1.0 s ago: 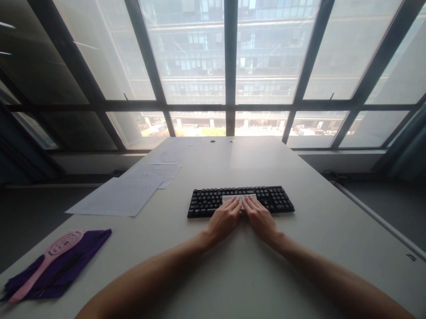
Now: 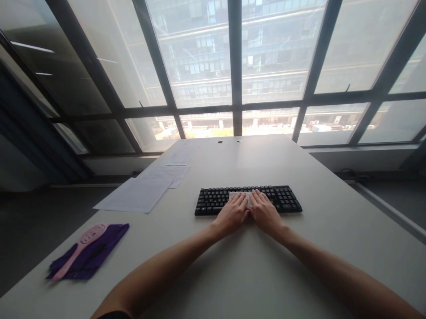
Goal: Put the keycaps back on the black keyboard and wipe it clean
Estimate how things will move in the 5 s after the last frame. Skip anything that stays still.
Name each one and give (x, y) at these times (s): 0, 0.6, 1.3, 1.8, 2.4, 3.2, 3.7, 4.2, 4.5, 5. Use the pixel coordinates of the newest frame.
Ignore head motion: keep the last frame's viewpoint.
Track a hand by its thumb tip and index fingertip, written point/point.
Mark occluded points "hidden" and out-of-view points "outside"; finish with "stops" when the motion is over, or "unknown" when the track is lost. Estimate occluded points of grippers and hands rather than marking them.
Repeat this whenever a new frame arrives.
white cleaning wipe: (245, 199) (247, 196) stops
left hand: (248, 211)/(250, 197) (246, 208)/(252, 195) (245, 197)/(252, 190) (250, 199)/(251, 188) (251, 201)/(252, 190) (253, 211)/(254, 196) (256, 211)/(257, 197) (255, 211)/(255, 195) (251, 211)/(251, 191) (255, 210)/(255, 194)
right hand: (249, 206)/(249, 194) (250, 205)/(249, 194) (255, 198)/(251, 189) (252, 196)/(249, 187) (252, 196)/(249, 189) (255, 198)/(251, 196) (256, 200)/(254, 202) (255, 200)/(251, 199) (249, 203)/(250, 192) (249, 203)/(250, 193)

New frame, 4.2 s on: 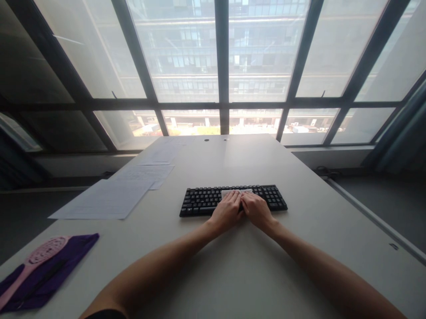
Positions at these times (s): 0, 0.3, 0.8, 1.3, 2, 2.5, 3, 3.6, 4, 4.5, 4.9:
left hand: (243, 211)/(243, 195) (240, 211)/(239, 191) (243, 210)/(243, 193) (244, 210)/(244, 196) (243, 204)/(246, 201) (241, 205)/(245, 200) (240, 207)/(245, 205) (238, 207)/(243, 195) stops
right hand: (243, 200)/(239, 199) (237, 203)/(238, 191) (237, 203)/(238, 193) (237, 202)/(237, 198) (239, 201)/(238, 202) (238, 201)/(239, 203) (242, 201)/(239, 202) (243, 203)/(240, 193) (243, 203)/(240, 194) (243, 203)/(239, 194) (252, 195)/(249, 189)

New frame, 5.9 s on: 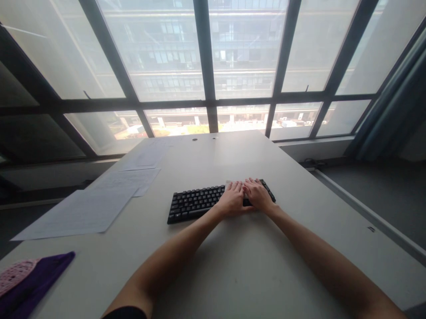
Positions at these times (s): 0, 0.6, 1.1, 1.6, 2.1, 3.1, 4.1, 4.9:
white cleaning wipe: (241, 189) (240, 188) (240, 189) (243, 192) (246, 194) (247, 196) (248, 197) (259, 200)
left hand: (255, 210)/(246, 186) (251, 208)/(248, 185) (249, 205)/(247, 187) (251, 204)/(249, 190) (241, 199)/(242, 201) (249, 206)/(254, 203) (251, 206)/(257, 201) (253, 210)/(256, 200)
right hand: (244, 188)/(242, 185) (240, 189)/(242, 183) (239, 190)/(241, 184) (249, 199)/(245, 190) (252, 197)/(248, 198) (255, 204)/(247, 201) (256, 202)/(253, 206) (272, 200)/(265, 195)

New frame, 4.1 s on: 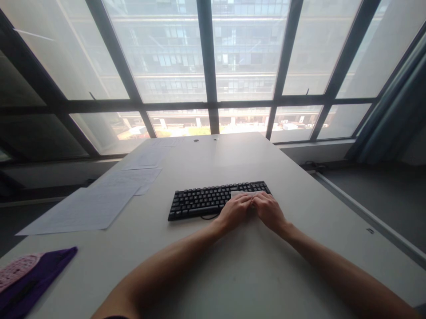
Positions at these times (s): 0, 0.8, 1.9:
white cleaning wipe: (248, 197) (258, 201) (260, 199)
right hand: (255, 202)/(252, 205) (271, 201)/(264, 195) (256, 214)/(258, 195)

